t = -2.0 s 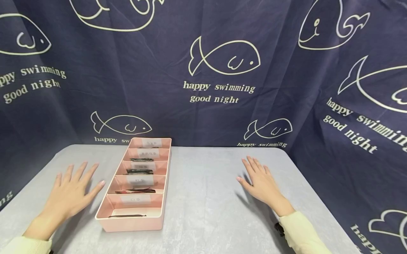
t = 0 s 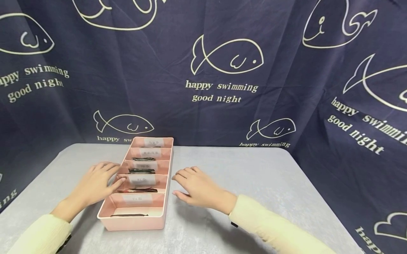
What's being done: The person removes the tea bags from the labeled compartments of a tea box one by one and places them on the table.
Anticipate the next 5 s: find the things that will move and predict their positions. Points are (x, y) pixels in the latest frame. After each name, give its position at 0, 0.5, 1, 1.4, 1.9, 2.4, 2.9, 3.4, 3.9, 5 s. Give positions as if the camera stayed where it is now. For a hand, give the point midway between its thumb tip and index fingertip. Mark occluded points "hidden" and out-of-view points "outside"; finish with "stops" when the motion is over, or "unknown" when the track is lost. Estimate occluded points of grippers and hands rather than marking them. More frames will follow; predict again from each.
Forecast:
white and black tea bag: (130, 215) (130, 215) (130, 215) (130, 215) (130, 215) (130, 214) (133, 212) (136, 206) (142, 187) (188, 155)
right hand: (176, 186) (159, 197) (149, 210) (145, 215) (145, 218) (146, 217) (149, 210) (152, 196) (161, 175) (203, 148)

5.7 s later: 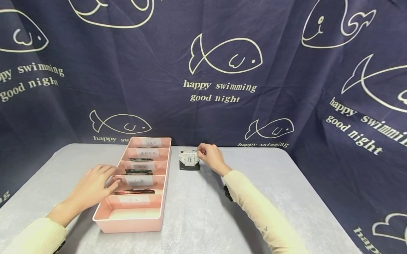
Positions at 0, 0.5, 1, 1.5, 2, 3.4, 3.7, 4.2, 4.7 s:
right hand: (202, 153) (202, 150) (203, 150) (200, 150) (188, 160) (153, 189) (151, 190) (150, 189) (151, 185)

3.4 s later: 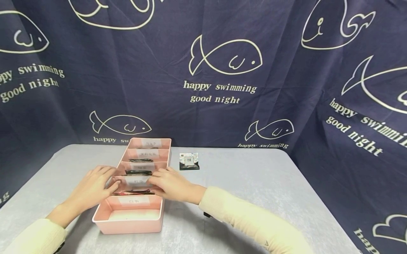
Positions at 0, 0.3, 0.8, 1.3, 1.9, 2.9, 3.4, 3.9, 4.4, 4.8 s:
red and black tea bag: hidden hidden (137, 190) (138, 188) (143, 182) (165, 162) (187, 158) (207, 157) (211, 161) (212, 159)
right hand: (152, 190) (151, 191) (150, 190) (151, 186) (153, 179) (177, 160) (200, 155) (219, 155) (224, 158) (224, 156)

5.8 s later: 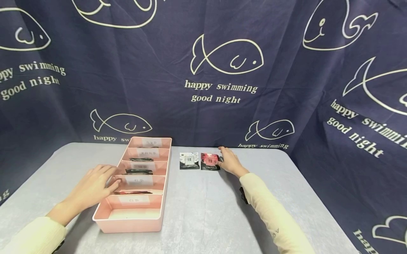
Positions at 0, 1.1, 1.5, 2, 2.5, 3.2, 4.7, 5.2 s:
red and black tea bag: hidden hidden hidden hidden hidden (136, 191) (142, 183) (147, 171)
right hand: (222, 155) (197, 164) (182, 172) (166, 180) (155, 188) (150, 189) (154, 177) (160, 164)

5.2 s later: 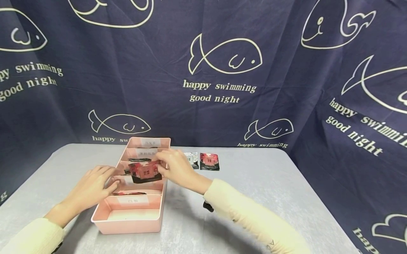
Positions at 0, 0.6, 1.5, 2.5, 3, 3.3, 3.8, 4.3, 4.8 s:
red and black tea bag: (146, 171) (172, 163) (218, 163) (231, 162) stops
right hand: (158, 164) (185, 157) (231, 158) (244, 156) (242, 154) (241, 154) (238, 152) (224, 156) (200, 164)

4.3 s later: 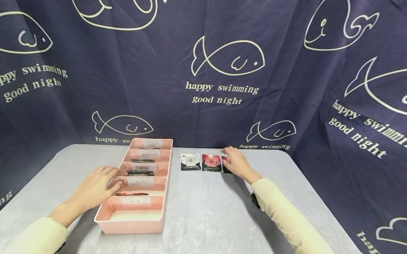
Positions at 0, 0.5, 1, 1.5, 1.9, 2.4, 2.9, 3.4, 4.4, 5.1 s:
red and black tea bag: hidden hidden hidden hidden hidden hidden (134, 192) (134, 190) (138, 186) (149, 170)
right hand: (226, 157) (202, 165) (179, 175) (162, 185) (154, 191) (149, 192) (149, 190) (148, 188) (152, 182) (165, 164)

